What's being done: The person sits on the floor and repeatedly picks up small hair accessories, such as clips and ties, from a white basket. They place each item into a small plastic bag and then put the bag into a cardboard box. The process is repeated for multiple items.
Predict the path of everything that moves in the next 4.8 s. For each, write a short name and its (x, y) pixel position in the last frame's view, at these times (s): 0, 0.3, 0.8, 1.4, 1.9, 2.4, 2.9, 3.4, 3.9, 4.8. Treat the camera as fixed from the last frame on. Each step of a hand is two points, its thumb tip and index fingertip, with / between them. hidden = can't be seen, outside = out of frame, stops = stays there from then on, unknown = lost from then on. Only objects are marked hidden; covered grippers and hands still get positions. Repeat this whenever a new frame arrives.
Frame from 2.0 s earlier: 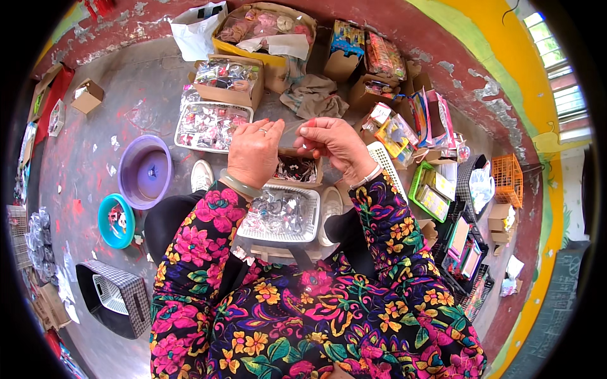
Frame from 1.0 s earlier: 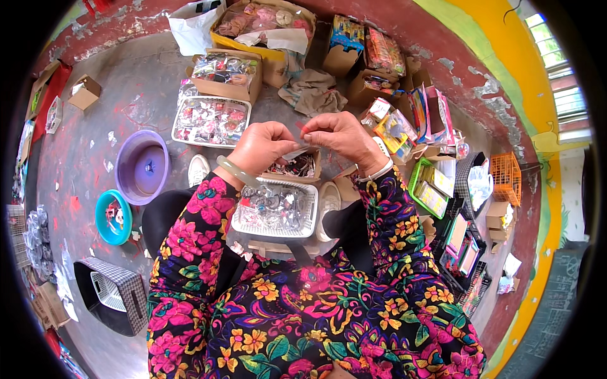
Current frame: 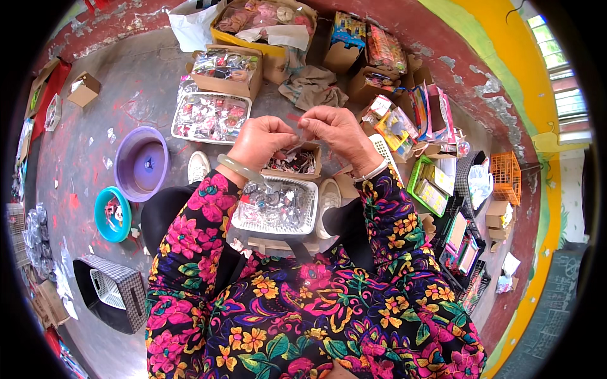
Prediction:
small clear plastic bag: (296, 135) (295, 143) (294, 142) (295, 140) (290, 177) (302, 142) (302, 148) (301, 156) (299, 152) (288, 122)
left hand: (296, 138)/(294, 138) (298, 143)/(295, 142) (296, 137)/(294, 139) (292, 137)/(292, 138) (300, 161)/(306, 164) (299, 144)/(298, 132) (293, 144)/(295, 146) (294, 148)/(299, 148) (300, 161)/(307, 149) (269, 120)/(278, 120)
right hand: (304, 126)/(303, 129) (303, 133)/(302, 134) (302, 136)/(300, 131) (306, 133)/(305, 127) (312, 163)/(299, 159) (314, 131)/(309, 131) (311, 141)/(307, 136) (306, 150)/(308, 145) (295, 151)/(303, 143) (303, 115)/(303, 114)

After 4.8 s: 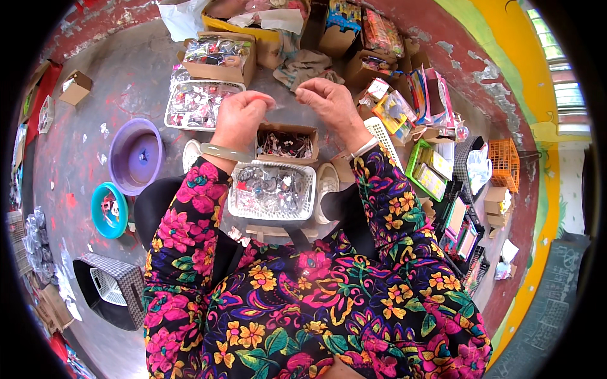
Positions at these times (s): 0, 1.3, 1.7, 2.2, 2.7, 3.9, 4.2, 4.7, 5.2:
small clear plastic bag: (282, 104) (271, 104) (267, 91) (280, 102) (280, 104) (274, 117) (274, 119) (283, 124) (282, 122)
black hair ties with white beads: hidden hidden (299, 114) (308, 84) (292, 85) (290, 93) (292, 98) (298, 101) (290, 98)
left hand: (261, 103)/(271, 103) (258, 102)/(271, 96) (254, 89)/(265, 85) (272, 100)/(288, 94) (274, 99)/(286, 92) (233, 93)/(256, 85) (233, 92)/(256, 85) (247, 98)/(269, 91) (249, 97)/(271, 91)
right hand: (297, 98)/(297, 96) (292, 140)/(296, 141) (309, 114)/(300, 104) (321, 83)/(314, 72) (300, 87)/(290, 80) (297, 103)/(284, 79) (311, 88)/(298, 98) (301, 95)/(290, 92) (298, 99)/(288, 99)

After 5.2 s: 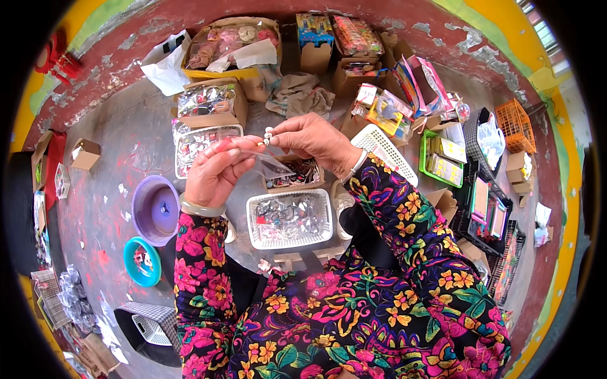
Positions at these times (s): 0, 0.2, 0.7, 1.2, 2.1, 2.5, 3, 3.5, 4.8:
small clear plastic bag: (267, 165) (262, 160) (270, 158) (273, 161) stops
black hair ties with white beads: (269, 139) (276, 130) (266, 148) (273, 155) (278, 165) (279, 161) (279, 154) (281, 157) (276, 166)
left hand: (232, 151)/(249, 140) (238, 151)/(253, 141) (266, 150)/(273, 154) (267, 153)/(277, 153) (271, 156)/(283, 153) (284, 174)/(290, 156) (281, 169)/(284, 156) (282, 168)/(287, 159) (268, 148)/(283, 148)
right hand: (275, 139)/(269, 140) (280, 132)/(275, 128) (274, 148)/(267, 142) (279, 152)/(277, 148) (289, 161)/(276, 159) (291, 152)/(280, 150) (294, 145)/(286, 140) (288, 152)/(278, 147) (285, 155)/(280, 152)

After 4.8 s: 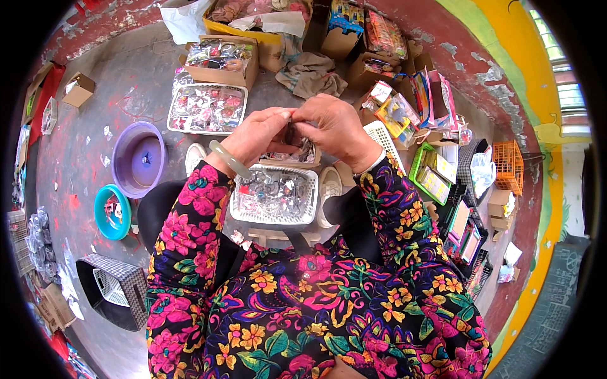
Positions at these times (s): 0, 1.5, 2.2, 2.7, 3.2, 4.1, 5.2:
small clear plastic bag: (290, 131) (286, 121) (285, 120) (284, 113) (286, 107) (286, 108) (278, 109)
black hair ties with white beads: (289, 133) (284, 128) (284, 127) (283, 122) (287, 116) (288, 115) (276, 117)
left hand: (286, 113)/(300, 117) (279, 105)/(291, 109) (277, 102)/(289, 103) (271, 98)/(285, 98) (269, 92)/(284, 95) (275, 104)/(285, 100) (263, 98)/(270, 93)
right hand: (302, 123)/(297, 120) (297, 125)/(286, 115) (306, 121)/(292, 91) (319, 94)/(319, 72) (305, 97)/(301, 99) (301, 96)/(296, 99) (301, 109)/(298, 104)

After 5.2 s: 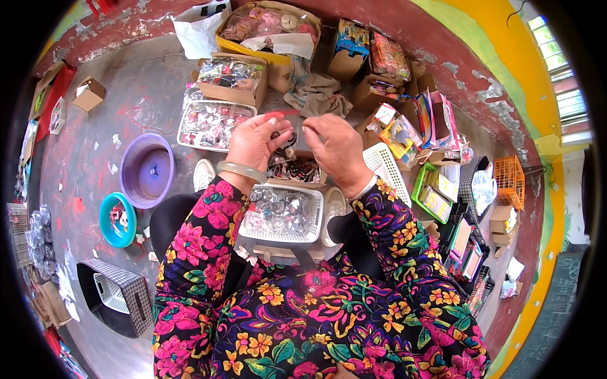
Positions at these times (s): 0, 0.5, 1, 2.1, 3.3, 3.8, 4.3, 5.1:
small clear plastic bag: (287, 131) (301, 160) (302, 159) (299, 157) (295, 151) stops
black hair ties with white beads: (285, 138) hidden hidden hidden (293, 159) (297, 161) hidden hidden
left hand: (274, 119)/(281, 115) (304, 152)/(302, 150) (305, 152)/(303, 149) (298, 151)/(304, 152) (293, 142)/(304, 138) (299, 145)/(310, 145) (297, 151)/(305, 149) (301, 142)/(307, 144)
right hand: (310, 132)/(306, 127) (301, 150)/(299, 142) (301, 149)/(300, 140) (301, 150)/(304, 147) (309, 137)/(306, 131) (303, 142)/(303, 140) (301, 146)/(305, 144) (305, 138)/(305, 136)

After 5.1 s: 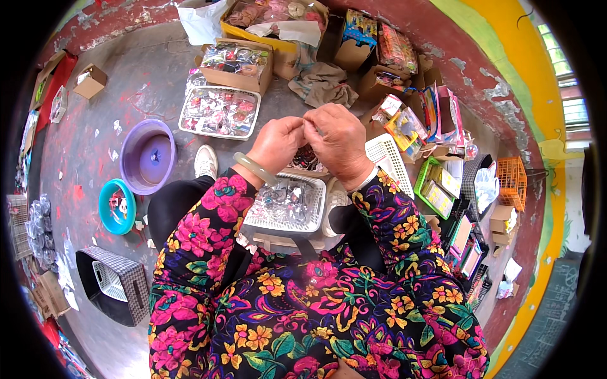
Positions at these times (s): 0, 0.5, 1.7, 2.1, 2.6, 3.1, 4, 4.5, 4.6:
small clear plastic bag: (304, 137) (306, 134) (308, 133) (304, 136) (303, 140) (296, 143) (299, 149) stops
red adhesive backing strip: hidden hidden (311, 115) (327, 109) (396, 135) hidden hidden hidden hidden
left hand: (306, 127)/(312, 129) (302, 126)/(312, 121) (305, 121)/(315, 119) (297, 112)/(310, 112) (295, 113)/(307, 114) (291, 114)/(300, 114) (294, 120)/(303, 120) stops
right hand: (310, 123)/(311, 120) (310, 125)/(311, 121) (320, 115)/(318, 112) (340, 101)/(335, 101) (408, 133)/(404, 131) (406, 251)/(404, 254) (385, 276)/(386, 276) (388, 279)/(387, 273) (389, 278)/(389, 272)

